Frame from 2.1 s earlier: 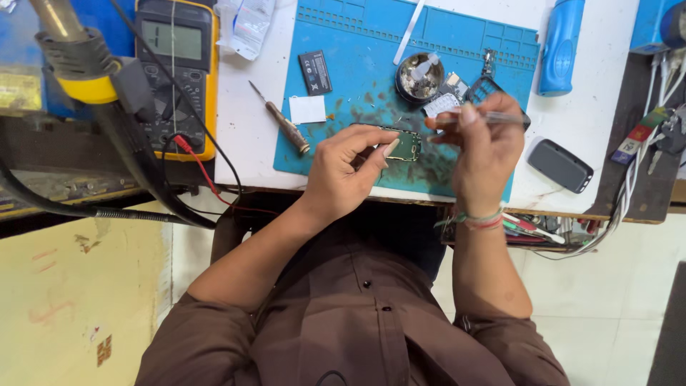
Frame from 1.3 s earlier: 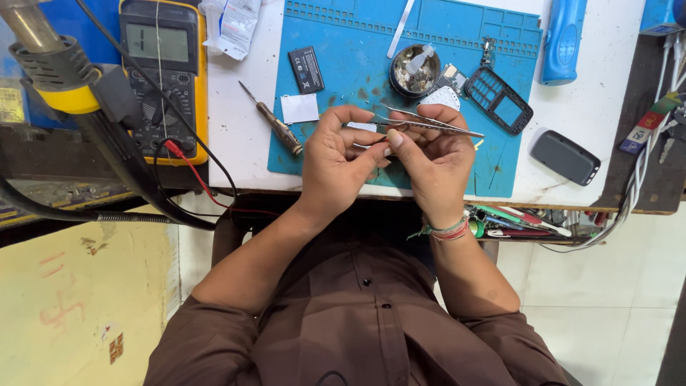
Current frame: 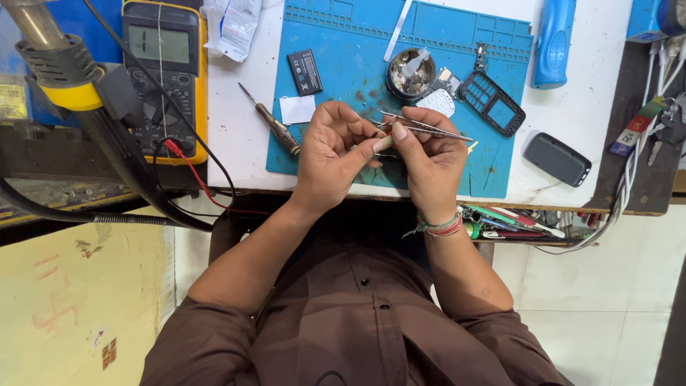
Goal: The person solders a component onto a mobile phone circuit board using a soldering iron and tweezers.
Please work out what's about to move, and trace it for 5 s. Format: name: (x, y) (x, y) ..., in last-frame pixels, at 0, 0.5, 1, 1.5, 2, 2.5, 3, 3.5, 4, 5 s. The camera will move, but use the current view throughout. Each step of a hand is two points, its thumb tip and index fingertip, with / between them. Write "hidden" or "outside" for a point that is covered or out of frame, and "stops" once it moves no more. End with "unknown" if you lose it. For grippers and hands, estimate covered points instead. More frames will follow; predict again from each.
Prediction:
metal tweezers: (427, 127) (464, 133) (452, 141) (454, 143) (450, 145) (443, 146) (442, 139) (434, 149) stops
phone circuit board: (383, 146) (383, 146) (383, 146) (383, 146) (383, 146) (377, 139) stops
red multimeter probe with lead: (392, 135) (417, 143) (415, 149) (415, 149) (411, 152) (406, 153) (402, 149) (395, 158) stops
black multimeter probe with lead: (359, 145) (350, 163) (345, 165) (355, 138) (348, 141) (361, 162) (355, 161) (355, 154) (361, 152) (360, 153)
small screwdriver with worn handle: (272, 123) (272, 123) (272, 123) (272, 123) (272, 123) (272, 123) (272, 123) (258, 123) (257, 129) (256, 132)
left hand: (375, 140)/(357, 118) (352, 133)/(355, 102) (342, 111)/(359, 102) (344, 146)/(362, 102) (345, 122)/(349, 107) (360, 148)/(358, 141) (354, 145)/(349, 143) (353, 135)/(354, 132) (359, 132)/(362, 126) (356, 136)/(362, 128)
right hand: (401, 129)/(406, 111) (436, 128)/(449, 119) (426, 139)/(440, 128) (427, 141)/(442, 129) (422, 143)/(437, 131) (415, 144)/(428, 133) (413, 137)/(428, 128) (405, 149)/(419, 139) (404, 149)/(417, 139) (400, 151)/(413, 137)

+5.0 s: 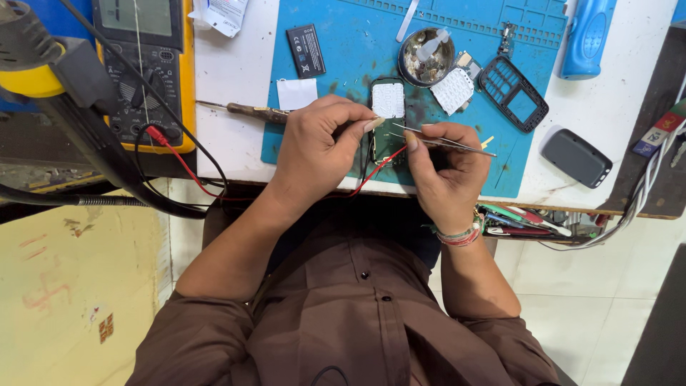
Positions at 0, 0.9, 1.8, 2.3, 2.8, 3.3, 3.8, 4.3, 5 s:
metal tweezers: (445, 143) (426, 149) (425, 151) (423, 153) (415, 160) stops
red multimeter probe with lead: (404, 149) (390, 148) (387, 148) stops
right hand: (412, 141)/(428, 126) (397, 135)/(409, 131) (395, 137)/(408, 131) (393, 138)/(406, 132) (386, 138)/(399, 136) stops

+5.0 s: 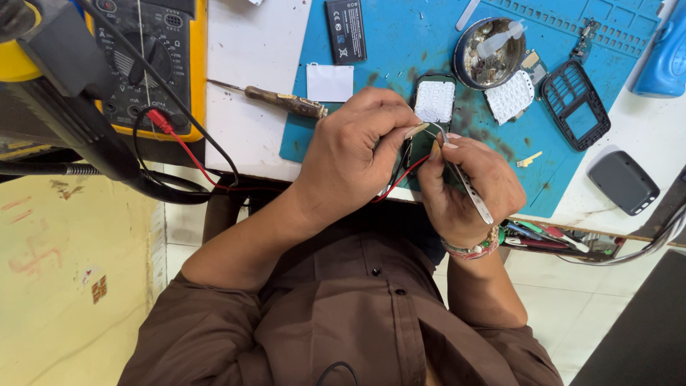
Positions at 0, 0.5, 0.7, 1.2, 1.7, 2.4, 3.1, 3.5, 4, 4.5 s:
metal tweezers: (465, 180) (464, 180) (463, 180) (503, 166) (515, 196) (509, 217) (523, 204) (537, 204) (557, 194) (548, 159)
red multimeter probe with lead: (427, 158) (425, 157) (426, 157) (449, 153) (459, 188) (466, 180) (469, 175) (454, 160) (450, 149) (452, 156)
black multimeter probe with lead: (407, 148) (407, 148) (408, 148) (409, 148) (412, 212) (434, 205) hidden hidden hidden hidden
right hand: (430, 143)/(451, 145) (431, 144)/(449, 145) (431, 144)/(449, 145) (467, 141)/(493, 138) (473, 176)/(504, 170) (465, 206)/(497, 193) (491, 180)/(504, 166) (515, 193)/(515, 167) (533, 178)/(556, 172) (544, 150)/(541, 137)

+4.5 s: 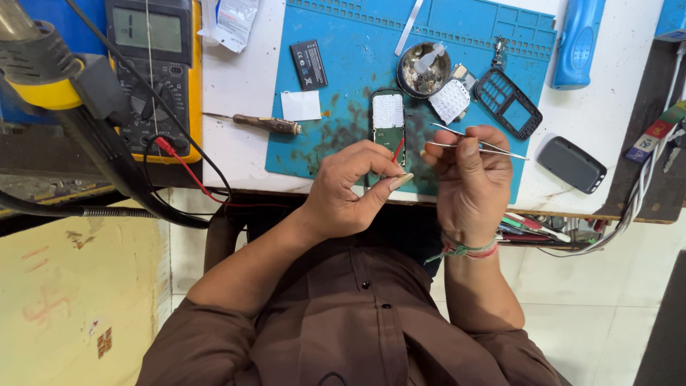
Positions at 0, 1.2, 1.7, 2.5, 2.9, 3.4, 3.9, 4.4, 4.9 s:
metal tweezers: (479, 145) (435, 154) (457, 152) (437, 149) (436, 151) (439, 145) (437, 140) stops
red multimeter probe with lead: (399, 149) (404, 168) (422, 161) (401, 158) (400, 160) (402, 160) (400, 155) stops
black multimeter probe with lead: hidden (391, 185) (367, 160) (366, 150) (367, 150) (364, 149) stops
left hand: (396, 180)/(394, 176) (396, 193)/(399, 185) (359, 149)/(362, 140) (361, 136)/(368, 126) (362, 136)/(369, 126) (358, 137)/(367, 127) stops
right hand: (474, 138)/(471, 129) (420, 157)/(423, 135) (433, 150)/(441, 135) (411, 146)/(420, 134) (409, 146)/(418, 134) (412, 143)/(423, 139) (409, 139)/(426, 136) stops

